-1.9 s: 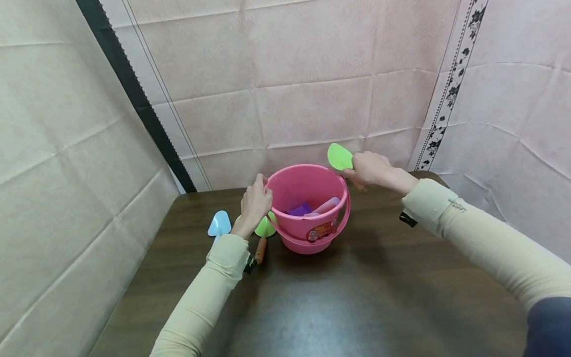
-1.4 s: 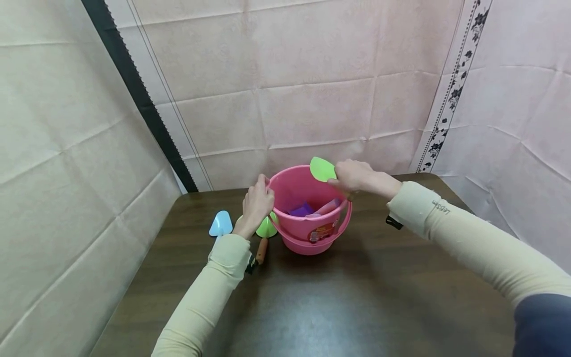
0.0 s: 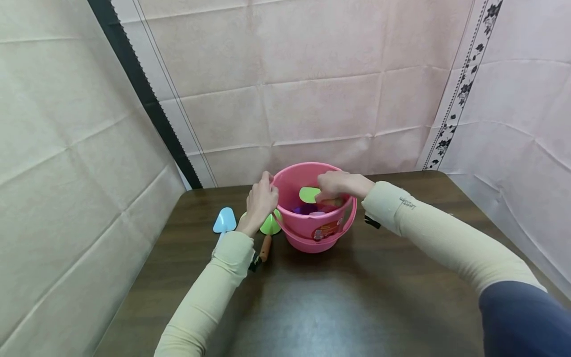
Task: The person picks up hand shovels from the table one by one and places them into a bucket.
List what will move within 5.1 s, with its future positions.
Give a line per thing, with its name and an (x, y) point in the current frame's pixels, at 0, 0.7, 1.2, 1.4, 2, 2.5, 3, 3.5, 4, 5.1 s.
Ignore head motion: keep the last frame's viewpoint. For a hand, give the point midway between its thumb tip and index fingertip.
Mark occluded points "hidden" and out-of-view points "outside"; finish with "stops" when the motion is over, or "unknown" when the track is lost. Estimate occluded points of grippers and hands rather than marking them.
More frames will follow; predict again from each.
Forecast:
green shovel with wooden handle: (316, 197) (311, 206) (310, 208) (319, 206) stops
green shovel with wooden handle: (269, 233) (269, 233) (269, 233) (269, 233) (269, 233) (269, 233) (270, 229) (272, 225) (267, 218) (257, 202)
left hand: (272, 183) (273, 182) (273, 182) (273, 183) (263, 180) (264, 231) (269, 245) (270, 240) (266, 233) (256, 217)
right hand: (322, 201) (315, 208) (313, 204) (315, 186) (325, 166) stops

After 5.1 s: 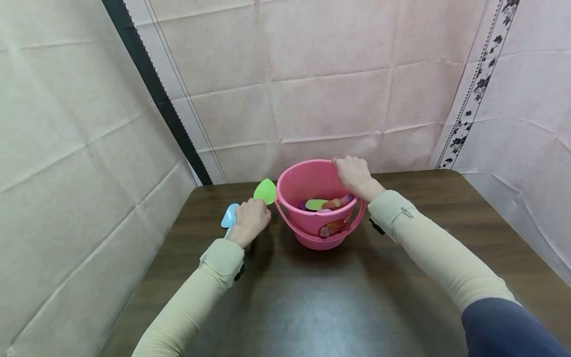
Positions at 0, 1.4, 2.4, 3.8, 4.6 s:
green shovel with wooden handle: (261, 200) (258, 177) (290, 174) (311, 196) (310, 203)
left hand: (260, 215) (256, 193) (280, 186) (302, 200) (302, 201)

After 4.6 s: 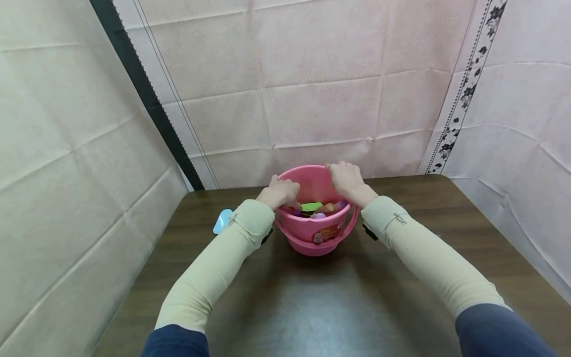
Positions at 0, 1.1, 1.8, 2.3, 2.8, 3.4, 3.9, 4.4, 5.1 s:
pale green shovel with wooden handle: (248, 232) (248, 232) (247, 229) (248, 230) (248, 229) (246, 216) (244, 206) (245, 194) (255, 181)
left hand: (296, 206) (256, 191) (246, 242) (246, 242) (244, 241) (241, 230) (240, 218) (240, 207) (247, 194)

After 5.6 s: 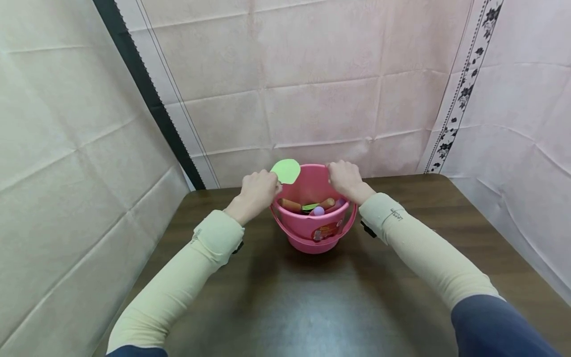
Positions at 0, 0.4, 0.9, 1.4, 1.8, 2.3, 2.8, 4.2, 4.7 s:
pale green shovel with wooden handle: (279, 177) (300, 186) (307, 196) (312, 200) (312, 202) stops
left hand: (270, 190) (289, 195) (302, 199) (307, 204) (308, 205) (277, 186) (220, 225) (223, 239) (223, 231)

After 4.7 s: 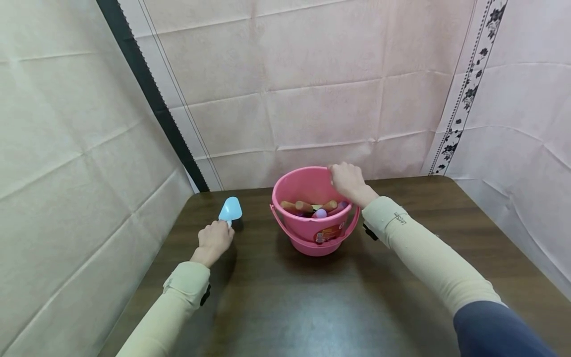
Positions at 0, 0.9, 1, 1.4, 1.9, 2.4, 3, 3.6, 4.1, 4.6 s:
light blue plastic shovel: (229, 220) (231, 211) (230, 211) (232, 207) (233, 200) (242, 190) (261, 185) (286, 187) (300, 192) (303, 198)
left hand: (225, 233) (227, 224) (227, 223) (228, 220) (230, 212) (237, 203) (253, 197) (274, 194) (289, 196) (295, 199)

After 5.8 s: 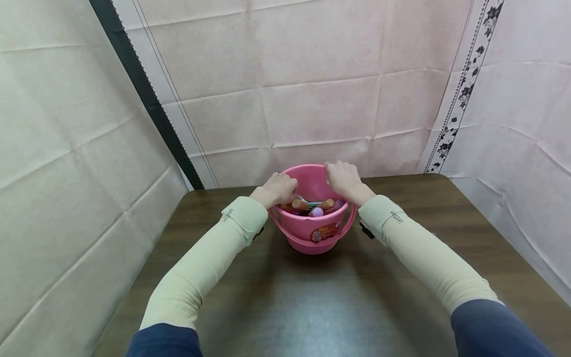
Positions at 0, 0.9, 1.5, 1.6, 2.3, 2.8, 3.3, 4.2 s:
left hand: (293, 197) (293, 170) (259, 153) (255, 154) (240, 179) (240, 181) (238, 184) (236, 184)
right hand: (327, 173) (318, 158) (337, 137) (342, 138) (358, 160) (356, 161) stops

